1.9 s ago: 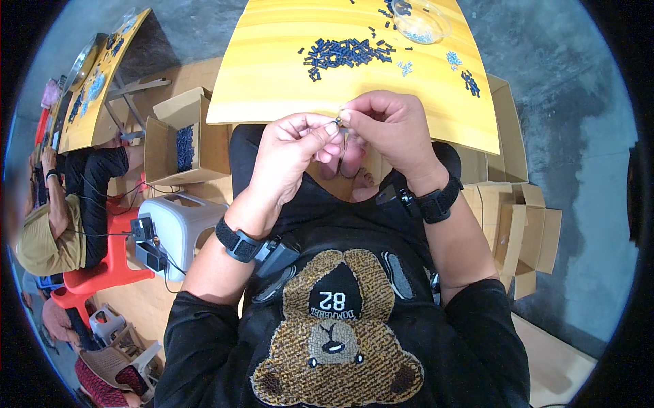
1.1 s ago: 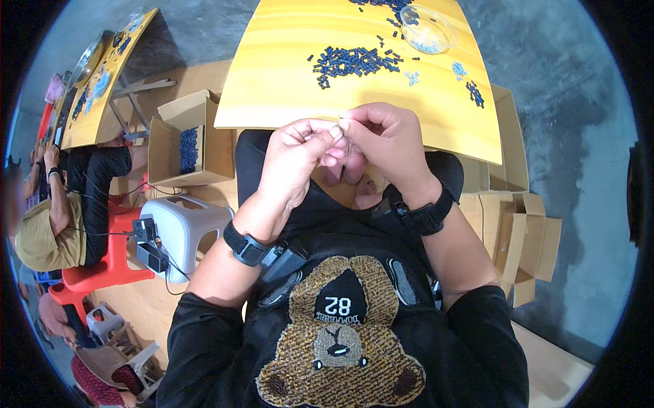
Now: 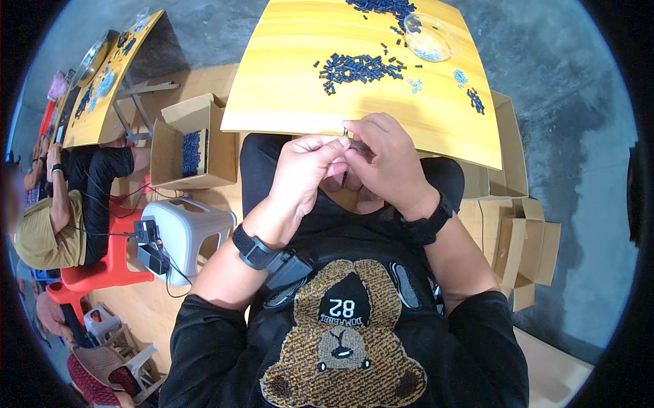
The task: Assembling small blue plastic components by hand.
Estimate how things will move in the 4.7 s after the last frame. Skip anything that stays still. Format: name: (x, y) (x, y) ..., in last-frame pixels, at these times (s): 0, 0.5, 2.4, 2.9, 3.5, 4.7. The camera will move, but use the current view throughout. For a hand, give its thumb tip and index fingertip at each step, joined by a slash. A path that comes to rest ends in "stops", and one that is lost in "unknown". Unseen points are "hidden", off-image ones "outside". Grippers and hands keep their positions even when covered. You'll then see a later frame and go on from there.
dark blue plastic connector assembly: (345, 134) (348, 136) (357, 153) (356, 151) (359, 149) hidden
left hand: (342, 141)/(349, 143) (346, 143)/(355, 145) (355, 154)/(360, 157) (353, 148)/(357, 150) (355, 144)/(362, 145) (210, 148)/(219, 149)
right hand: (354, 150)/(353, 130) (364, 150)/(357, 133) (360, 165)/(365, 155) (359, 158)/(369, 152) (360, 154)/(369, 153) (365, 149)/(370, 145)

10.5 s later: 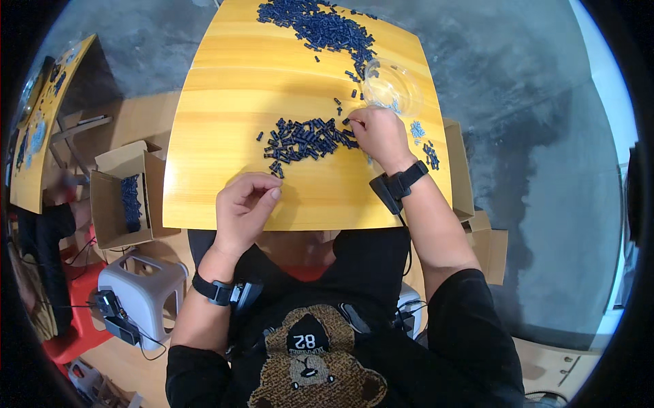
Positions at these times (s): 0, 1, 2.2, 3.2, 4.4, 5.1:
small dark blue plastic tube: (346, 121) (313, 196) hidden (313, 240) (270, 169) (265, 166)
left hand: (275, 191)/(276, 184) (292, 195)/(293, 187) (306, 241)/(308, 231) (299, 227)/(307, 230) (272, 176)/(271, 170) (266, 172)/(268, 166)
right hand: (359, 120)/(356, 122) (326, 200)/(325, 194) (318, 242)/(316, 236) (319, 250)/(323, 237) (377, 163)/(378, 160) (380, 160)/(381, 161)

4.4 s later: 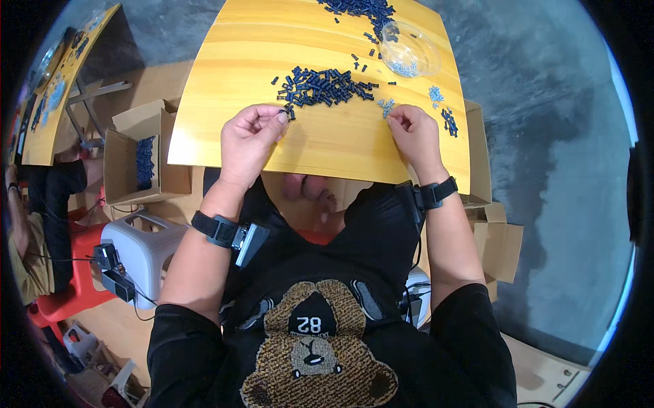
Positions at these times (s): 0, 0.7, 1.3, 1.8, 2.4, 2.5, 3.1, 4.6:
small dark blue plastic tube: (283, 111) (277, 108) (279, 108) (280, 108) (276, 110) (277, 109) (277, 109) (324, 190)
tiny light blue plastic insert: hidden hidden hidden hidden hidden hidden (422, 114) (326, 186)
left hand: (284, 117)/(284, 112) (279, 113)/(281, 109) (276, 112)/(279, 108) (276, 113)/(280, 108) (275, 113)/(278, 110) (275, 114)/(278, 110) (273, 115)/(278, 111) (324, 198)/(329, 192)
right hand: (394, 120)/(395, 118) (397, 119)/(398, 119) (410, 130)/(408, 125) (414, 121)/(414, 118) (427, 105)/(426, 102) (426, 102)/(424, 99) (420, 116)/(423, 115) (333, 191)/(333, 188)

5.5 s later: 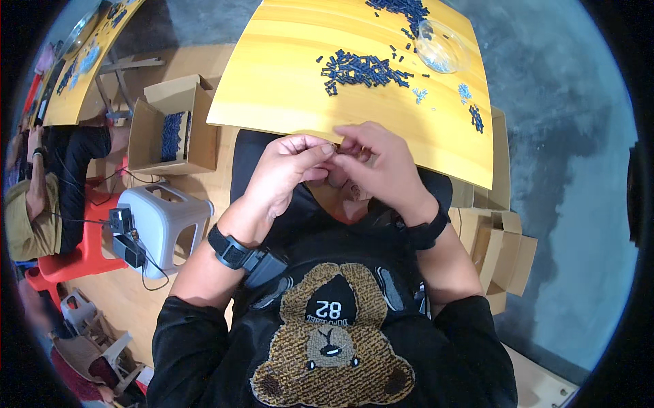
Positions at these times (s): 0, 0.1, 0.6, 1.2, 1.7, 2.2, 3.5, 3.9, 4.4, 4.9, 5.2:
small dark blue plastic tube: (334, 147) (331, 144) (314, 133) (315, 132) (317, 133) (328, 136) (341, 152) (343, 156) (343, 155) (345, 150) (347, 147)
small dark blue plastic tube: hidden hidden (333, 93) (339, 90) (349, 99) (359, 111) (343, 148) (345, 152) (346, 152) (347, 146) (348, 142)
left hand: (329, 146)/(334, 148) (324, 142)/(329, 145) (306, 133)/(312, 134) (307, 132)/(313, 134) (311, 133)/(317, 135) (322, 136)/(326, 138) (338, 156)/(342, 153) (340, 158)/(344, 155) (338, 156)/(342, 153) (337, 150)/(341, 149) (337, 142)/(344, 144)
right hand: (344, 158)/(339, 137) (355, 135)/(353, 116) (344, 92)/(344, 92) (348, 94)/(349, 93) (358, 100)/(360, 102) (365, 111)/(367, 113) (354, 145)/(350, 144) (355, 152)/(350, 147) (351, 150)/(349, 145) (347, 141)/(349, 138) (348, 135)/(346, 129)

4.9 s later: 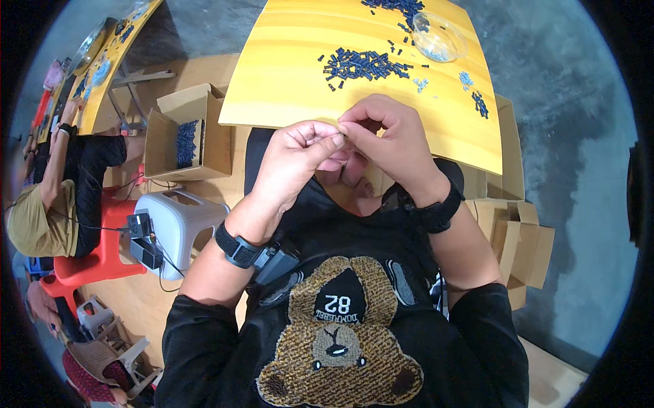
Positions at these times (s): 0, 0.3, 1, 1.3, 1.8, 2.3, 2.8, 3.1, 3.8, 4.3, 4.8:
small dark blue plastic tube: (348, 136) (349, 132) (351, 124) (356, 124) (359, 125) (360, 127) (362, 140) stops
small dark blue plastic tube: (349, 131) (349, 127) (349, 117) (355, 117) (357, 119) (357, 121) (361, 136) (360, 143) hidden hidden hidden
left hand: (339, 136)/(344, 136) (338, 127)/(346, 130) (343, 117)/(355, 120) (348, 118)/(361, 119) (354, 124)/(365, 124) (354, 129)/(363, 131) (357, 136)/(363, 140) (349, 145)/(356, 147) (355, 144)/(362, 147) stops
right hand: (348, 126)/(350, 124) (349, 120)/(346, 115) (351, 134)/(350, 101) (358, 132)/(356, 104) (360, 137)/(361, 112) (356, 142)/(361, 118) (362, 151)/(371, 136) (358, 152)/(367, 142) (362, 154)/(372, 153) stops

